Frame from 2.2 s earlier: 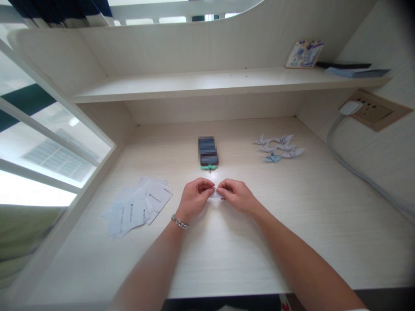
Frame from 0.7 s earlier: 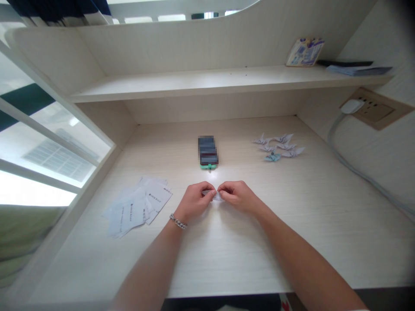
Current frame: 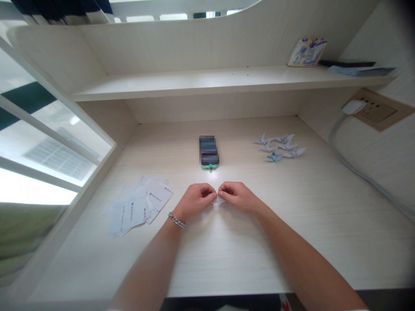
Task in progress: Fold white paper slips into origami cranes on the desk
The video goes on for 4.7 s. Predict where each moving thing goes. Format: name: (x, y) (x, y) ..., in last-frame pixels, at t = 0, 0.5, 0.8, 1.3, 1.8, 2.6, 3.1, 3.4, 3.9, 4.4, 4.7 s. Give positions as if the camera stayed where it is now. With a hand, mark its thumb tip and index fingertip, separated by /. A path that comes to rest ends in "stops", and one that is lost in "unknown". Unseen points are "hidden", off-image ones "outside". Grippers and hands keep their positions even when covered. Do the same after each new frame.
folded white paper slip: (219, 200) (219, 195) (218, 191) (217, 180) stops
left hand: (216, 195)/(218, 199) (214, 191)/(216, 193) (214, 184)/(213, 184) (218, 186)/(217, 186) (218, 185)/(215, 184) (217, 185)/(214, 183) (217, 184)/(215, 184) stops
right hand: (221, 194)/(221, 198) (223, 189)/(221, 193) (221, 187)/(220, 190) (221, 182)/(222, 181) stops

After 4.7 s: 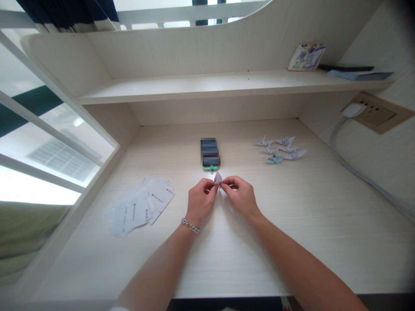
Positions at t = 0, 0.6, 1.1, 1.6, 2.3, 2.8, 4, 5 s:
folded white paper slip: (219, 179) (219, 179) (220, 178) (224, 176) (222, 180) (221, 179) (217, 188) (220, 195)
left hand: (218, 187)/(218, 186) (219, 188)/(220, 185) (220, 188)/(222, 183) (224, 193)/(230, 181) (222, 187)/(222, 182) (220, 187)/(222, 183) (218, 185)/(217, 184) (223, 189)/(223, 192)

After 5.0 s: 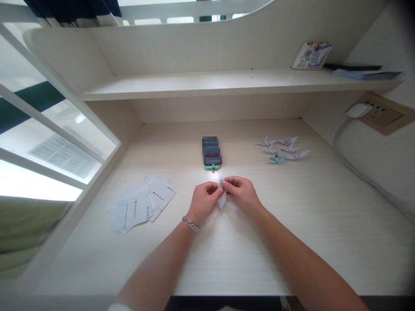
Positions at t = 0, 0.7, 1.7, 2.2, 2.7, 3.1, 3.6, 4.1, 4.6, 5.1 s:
folded white paper slip: (222, 194) (224, 198) (224, 200) (225, 201) (224, 201) (222, 194) (219, 189) (218, 184) (222, 190) (224, 193)
left hand: (225, 188)/(225, 191) (228, 194)/(226, 196) (228, 194)/(227, 197) (230, 198)/(228, 201) (229, 196)/(227, 200) (225, 190)/(223, 193) (220, 185)/(218, 187) (219, 184)/(217, 184) (225, 191)/(223, 194) (228, 194)/(224, 197)
right hand: (223, 183)/(222, 184) (226, 181)/(226, 182) (224, 191)/(227, 181) (226, 190)/(230, 182) (226, 185)/(227, 177) (224, 183)/(224, 181) (220, 187)/(221, 191) (222, 188)/(223, 185) (225, 187)/(227, 176) (227, 186)/(231, 177)

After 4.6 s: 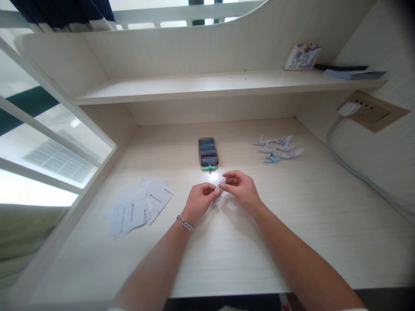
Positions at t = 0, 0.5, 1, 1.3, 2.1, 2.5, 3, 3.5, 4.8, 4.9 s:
left hand: (222, 192)/(220, 194) (224, 195)/(221, 198) (224, 195)/(222, 198) (225, 194)/(222, 197) (218, 186)/(219, 183) (216, 186)/(212, 183) (216, 186)/(213, 182) (217, 187)/(215, 184) (217, 191)/(215, 189) (216, 192)/(215, 190)
right hand: (221, 187)/(223, 177) (223, 186)/(227, 178) (233, 171)/(230, 173) (223, 183)/(223, 188) (220, 183)/(220, 184) (220, 184)/(221, 179) (220, 184)/(221, 182) (219, 185)/(221, 182) (220, 193)/(218, 188) (221, 192)/(219, 188)

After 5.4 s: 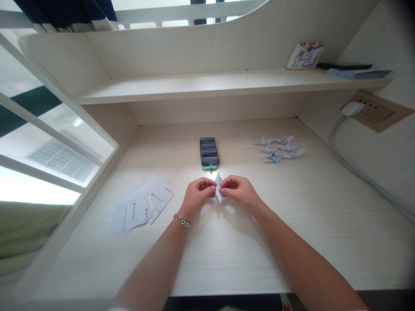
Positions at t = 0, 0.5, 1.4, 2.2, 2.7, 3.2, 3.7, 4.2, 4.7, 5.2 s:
left hand: (216, 189)/(217, 187) (218, 188)/(215, 186) (218, 188)/(214, 185) (218, 187)/(213, 184) (218, 187)/(208, 183) (217, 186)/(206, 182) (216, 185)/(206, 181) (216, 185)/(208, 180) (217, 185)/(212, 179) (218, 189)/(216, 187)
right hand: (220, 191)/(222, 188) (219, 187)/(222, 186) (218, 190)/(224, 187) (220, 185)/(226, 183) (221, 185)/(225, 182) (220, 184)/(223, 177) (219, 187)/(223, 178) (221, 184)/(220, 183) (219, 182)/(218, 183) (220, 188)/(219, 186)

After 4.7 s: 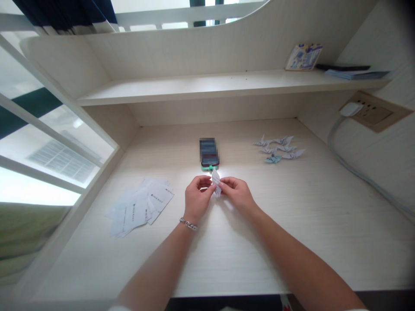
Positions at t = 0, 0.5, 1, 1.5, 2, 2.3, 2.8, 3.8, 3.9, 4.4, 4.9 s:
folded white paper slip: (217, 183) (218, 188) (218, 194) (218, 193) stops
left hand: (216, 186)/(212, 179) (218, 190)/(216, 188) (216, 190)/(216, 188) (216, 191)/(217, 188) (217, 189)/(216, 184) (218, 190)/(217, 186) (217, 189)/(216, 185) (215, 184)/(216, 182) (217, 186)/(218, 186) stops

